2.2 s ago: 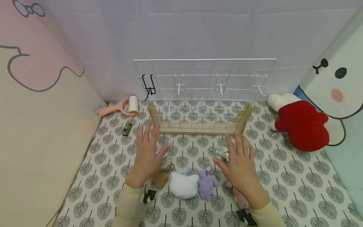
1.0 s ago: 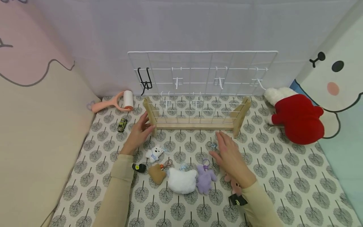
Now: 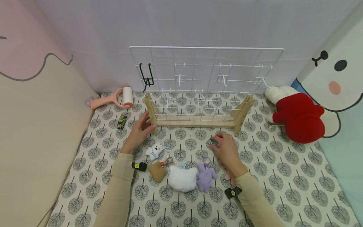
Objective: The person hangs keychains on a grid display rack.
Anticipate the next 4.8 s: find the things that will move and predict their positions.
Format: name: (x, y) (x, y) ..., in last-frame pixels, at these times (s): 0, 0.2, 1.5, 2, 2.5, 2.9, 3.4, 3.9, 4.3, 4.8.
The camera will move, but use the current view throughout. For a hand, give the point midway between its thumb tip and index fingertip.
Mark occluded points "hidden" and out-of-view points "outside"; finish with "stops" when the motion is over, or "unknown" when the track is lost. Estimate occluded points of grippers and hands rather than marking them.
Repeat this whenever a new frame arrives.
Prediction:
small white plush keychain: hidden hidden hidden hidden hidden hidden (220, 135) (240, 117) (252, 111) (253, 105)
right hand: (209, 142) (209, 142) (210, 140) (207, 141) (210, 139) (214, 136) (227, 126) (252, 105) (269, 90) (272, 85)

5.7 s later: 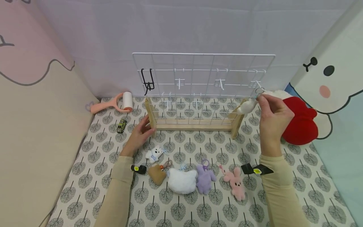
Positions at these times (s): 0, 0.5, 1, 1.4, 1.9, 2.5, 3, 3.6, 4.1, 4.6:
pink bunny plush keychain: (237, 183) (237, 183) (237, 183) (237, 183) (237, 183) (237, 183) (237, 183) (235, 185) (231, 179) (222, 164)
right hand: (260, 94) (254, 109) (244, 130) (231, 144) (217, 161) (217, 162) (218, 163) (219, 162) (218, 156) (218, 145)

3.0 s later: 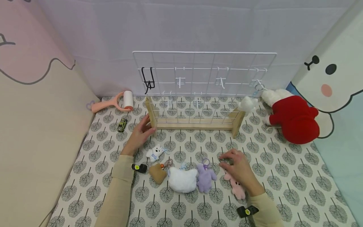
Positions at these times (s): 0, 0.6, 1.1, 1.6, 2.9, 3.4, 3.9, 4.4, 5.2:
pink bunny plush keychain: (237, 186) (236, 185) (232, 179) (222, 163) (217, 115) (215, 108) stops
right hand: (218, 162) (219, 161) (219, 155) (219, 144) (224, 95) (224, 87) (222, 92) (219, 106) (209, 147)

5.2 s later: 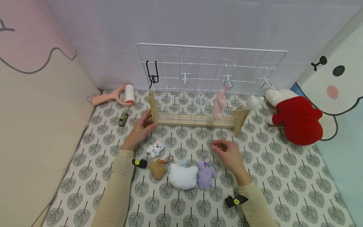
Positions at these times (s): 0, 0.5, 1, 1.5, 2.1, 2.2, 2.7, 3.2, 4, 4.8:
right hand: (211, 145) (207, 157) (205, 160) (206, 159) (205, 160) (205, 159) (204, 161) (203, 162) (206, 164) (206, 156)

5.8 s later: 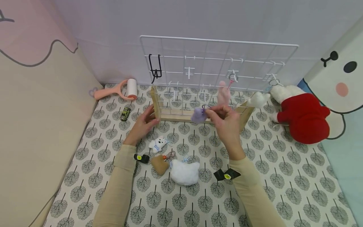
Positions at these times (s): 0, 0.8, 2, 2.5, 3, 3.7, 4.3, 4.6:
large white fluffy cat-head keychain: (184, 172) (184, 172) (184, 172) (184, 172) (184, 172) (184, 172) (184, 160) (183, 131)
right hand: (207, 111) (206, 111) (188, 151) (185, 157) (185, 157) (188, 161) (187, 145) (187, 130)

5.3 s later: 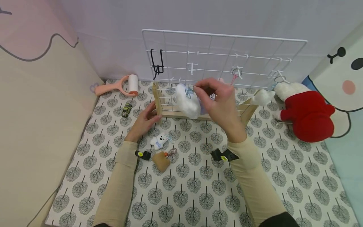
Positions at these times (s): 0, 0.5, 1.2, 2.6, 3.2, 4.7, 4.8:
large white fluffy cat-head keychain: (188, 102) (187, 92) (189, 93) (193, 93) stops
right hand: (194, 89) (195, 75) (197, 76) (192, 104) (179, 129) (172, 144) (172, 144)

